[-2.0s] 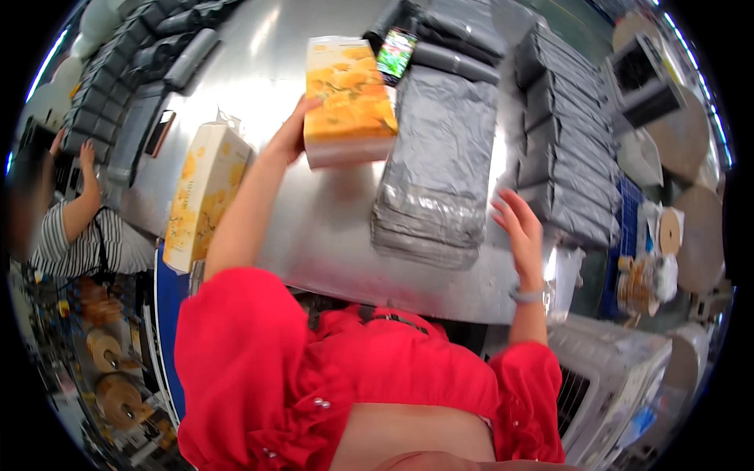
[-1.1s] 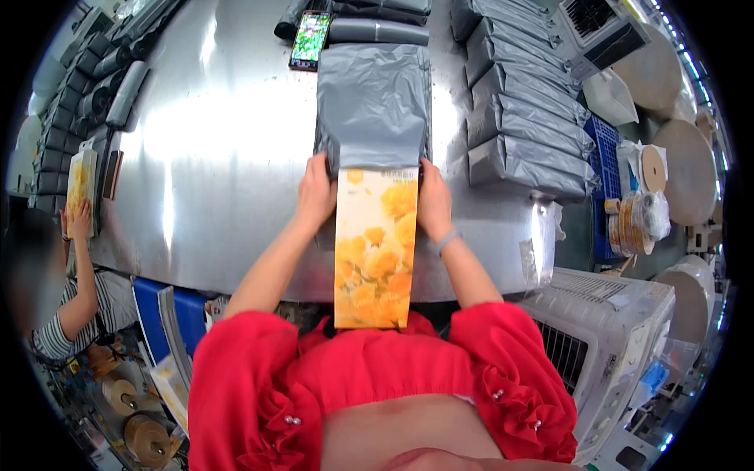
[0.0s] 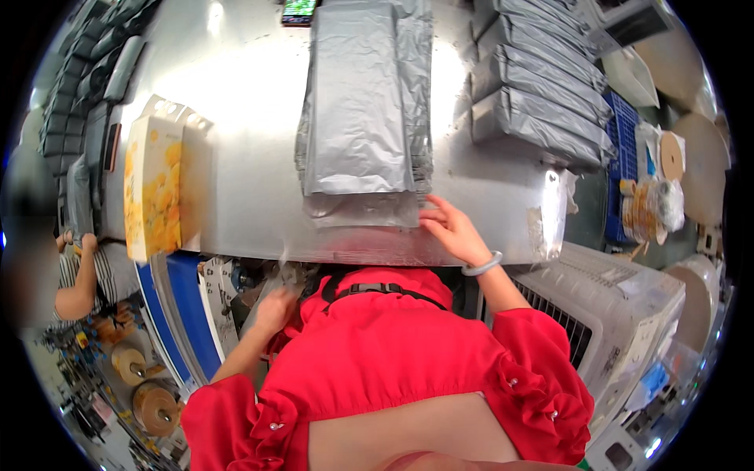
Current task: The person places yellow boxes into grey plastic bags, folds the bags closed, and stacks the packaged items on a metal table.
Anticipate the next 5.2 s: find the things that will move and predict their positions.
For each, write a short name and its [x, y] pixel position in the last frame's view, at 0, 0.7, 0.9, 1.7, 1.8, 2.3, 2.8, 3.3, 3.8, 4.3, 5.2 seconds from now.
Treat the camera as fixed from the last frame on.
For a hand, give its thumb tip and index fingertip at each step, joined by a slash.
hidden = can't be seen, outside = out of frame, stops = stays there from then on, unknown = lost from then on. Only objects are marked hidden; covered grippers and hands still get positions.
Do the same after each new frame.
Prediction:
yellow floral box: [157, 184] [157, 184] [157, 184] [157, 184] [157, 184] [157, 184] [161, 145] outside stops
yellow floral box: hidden [112, 304] [112, 304] [112, 304] [112, 304] [137, 266] [120, 183] [68, 47] [68, 47] [68, 47] hidden
grey plastic bag: [359, 106] [361, 63] [363, 63] [526, 154] [523, 128] [527, 91] stops
left hand: [298, 299]/[299, 294] [317, 127]/[313, 133] [321, 117]/[309, 108] [322, 191]/[307, 169] [258, 183]/[239, 164] [150, 280]/[125, 259] [138, 201]/[145, 189] [211, 13]/[216, 11] [382, 108]/[379, 76] [429, 149]/[422, 70] [461, 173]/[464, 185]
right hand: [431, 222]/[423, 197] [423, 118]/[428, 133] [413, 113]/[422, 125] [569, 174]/[576, 134] [572, 147]/[577, 109] [247, 202]/[243, 161] [177, 217]/[160, 171] outside unknown

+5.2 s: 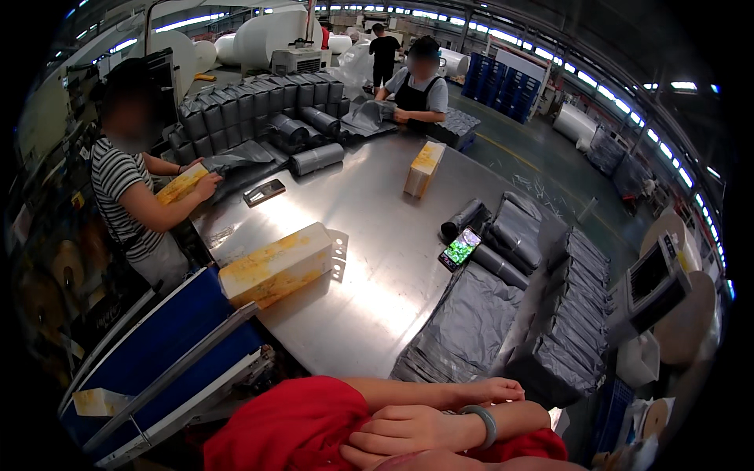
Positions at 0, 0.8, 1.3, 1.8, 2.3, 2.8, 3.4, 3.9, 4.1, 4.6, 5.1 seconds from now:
left hand: [521, 390]/[517, 398] [510, 397]/[509, 402] [520, 402]/[526, 407] [509, 416]/[520, 418] [505, 402]/[518, 401] [479, 364]/[489, 369] [474, 381]/[485, 385] [476, 373]/[484, 376] [479, 388]/[488, 388] [483, 383]/[493, 384] [497, 376]/[500, 376]
right hand: [384, 446]/[360, 437] outside outside outside outside outside/[327, 452] outside/[319, 446] outside/[307, 441] outside/[311, 438] outside/[312, 436] outside/[311, 440]

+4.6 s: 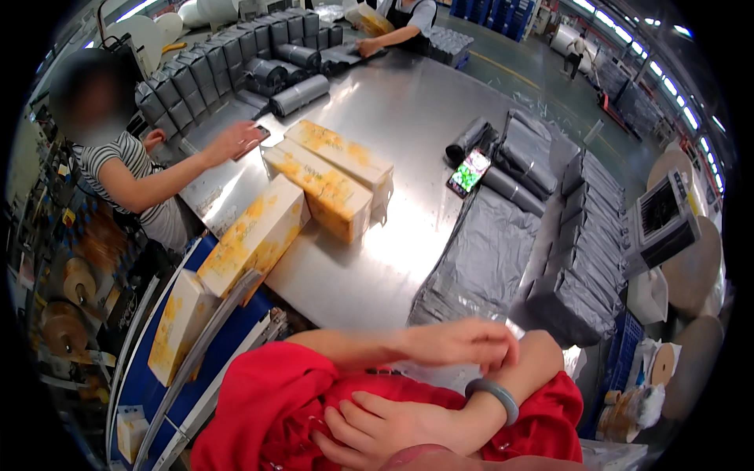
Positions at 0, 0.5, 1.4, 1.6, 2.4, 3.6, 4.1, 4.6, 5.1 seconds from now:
yellow floral box: [179, 324] [179, 324] [179, 324] [179, 324] [468, 277] hidden hidden hidden hidden
grey plastic bag: [481, 257] [481, 257] [481, 257] [481, 257] [481, 257] [458, 322] [489, 281] [487, 277] [498, 256]
left hand: [509, 348]/[519, 346] [524, 337]/[527, 333] [514, 351]/[516, 346] [416, 300]/[419, 281] [431, 286]/[435, 258] [390, 353]/[387, 350] [477, 361]/[477, 353] [348, 359]/[359, 354] [455, 281]/[442, 291]
right hand: [360, 470]/[325, 437] outside/[324, 443] [362, 444]/[329, 422] [407, 412]/[374, 398] [498, 320]/[508, 303] [460, 385]/[461, 383] [480, 364]/[478, 360] [500, 364]/[498, 346] [515, 310]/[509, 323]

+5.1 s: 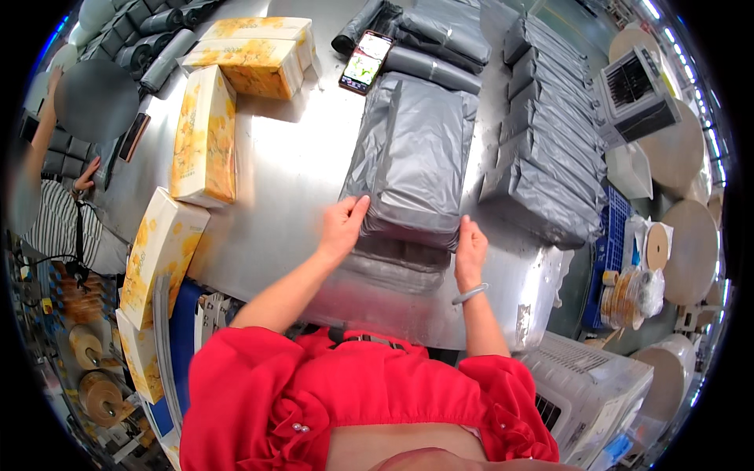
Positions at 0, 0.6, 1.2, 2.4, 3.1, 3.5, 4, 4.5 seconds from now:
yellow floral box: [205, 135] [205, 135] [232, 184] [383, 280] hidden hidden hidden hidden
grey plastic bag: [418, 159] [473, 155] [553, 251] stops
grey plastic bag: hidden [390, 189] [390, 189] [410, 158] [418, 208] [410, 208] [410, 193] [416, 148]
left hand: [367, 205]/[355, 221] [430, 216]/[432, 185] [244, 223]/[231, 194] [362, 198]/[357, 193] [377, 304]/[367, 302] [365, 327]/[367, 322] [329, 267]/[343, 263] [359, 191]/[354, 192]
right hand: [462, 222]/[458, 237] [495, 219]/[481, 206] [546, 269]/[568, 246] [434, 227]/[436, 224] [420, 294]/[428, 280] [426, 304]/[416, 290] [439, 280]/[429, 273] [439, 207]/[442, 224]

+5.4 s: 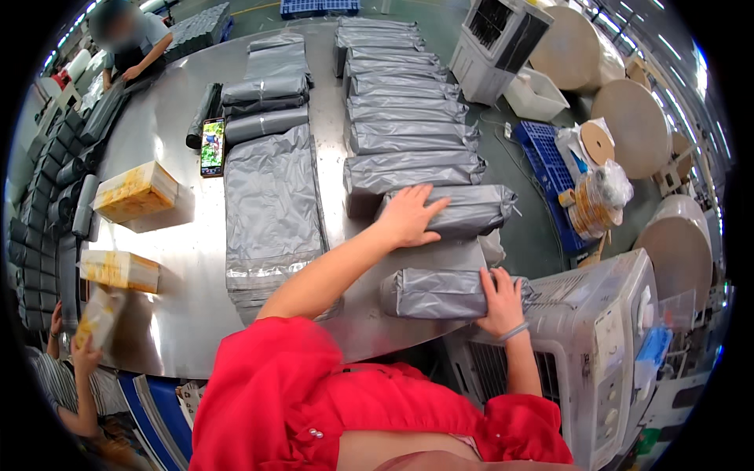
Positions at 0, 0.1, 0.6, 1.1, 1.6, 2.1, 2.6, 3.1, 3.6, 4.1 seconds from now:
yellow floral box: [120, 270] [120, 270] [120, 270] [154, 282] [285, 318] [282, 333] hidden hidden hidden hidden
grey plastic bag: [454, 212] [446, 214] [381, 140] stops
grey plastic bag: [448, 293] [448, 286] [408, 184] [401, 178] stops
grey plastic bag: [275, 206] [275, 206] [275, 206] [275, 206] [275, 206] [266, 214] [287, 283] [278, 233] [278, 240] [270, 231]
left hand: [430, 235]/[443, 201] [410, 243]/[430, 209] [179, 271]/[156, 252] [164, 300]/[142, 280] [244, 310]/[248, 300] [239, 275]/[237, 270] [266, 365]/[262, 362] [315, 327]/[309, 319] [283, 374]/[281, 371] [249, 327]/[255, 323]
right hand: [478, 318]/[482, 273] [470, 308]/[469, 263] [449, 191]/[444, 154] [369, 293]/[370, 274] [330, 317]/[329, 301] [317, 259]/[313, 250] [343, 346]/[346, 341] [333, 318]/[334, 316] [344, 325]/[336, 322] [338, 306]/[317, 305]

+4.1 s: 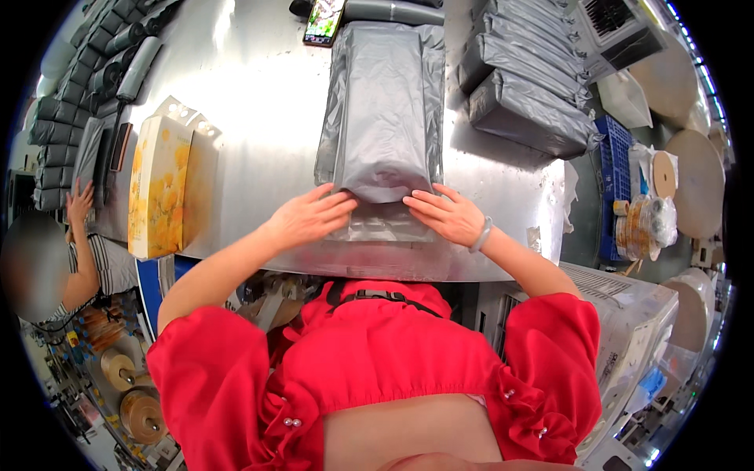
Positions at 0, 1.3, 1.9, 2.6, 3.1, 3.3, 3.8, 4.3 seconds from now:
yellow floral box: hidden [150, 261] [162, 183] [377, 229] [374, 236] hidden hidden hidden
grey plastic bag: [383, 118] [539, 160] [547, 157] stops
grey plastic bag: hidden [388, 106] [388, 106] [387, 84] [390, 103] [374, 202] [379, 130] [379, 137]
left hand: [330, 217]/[339, 214] [376, 185]/[372, 154] [173, 212]/[149, 169] [346, 140]/[348, 136] [342, 163]/[339, 160] [336, 275]/[334, 262] [423, 237]/[414, 228] [281, 286]/[286, 271]
right hand: [435, 219]/[415, 211] [576, 181]/[579, 148] [369, 195]/[373, 159] [426, 165]/[428, 151] [425, 172]/[427, 172] [409, 301]/[408, 296] [425, 238]/[423, 241] [450, 235]/[435, 212]

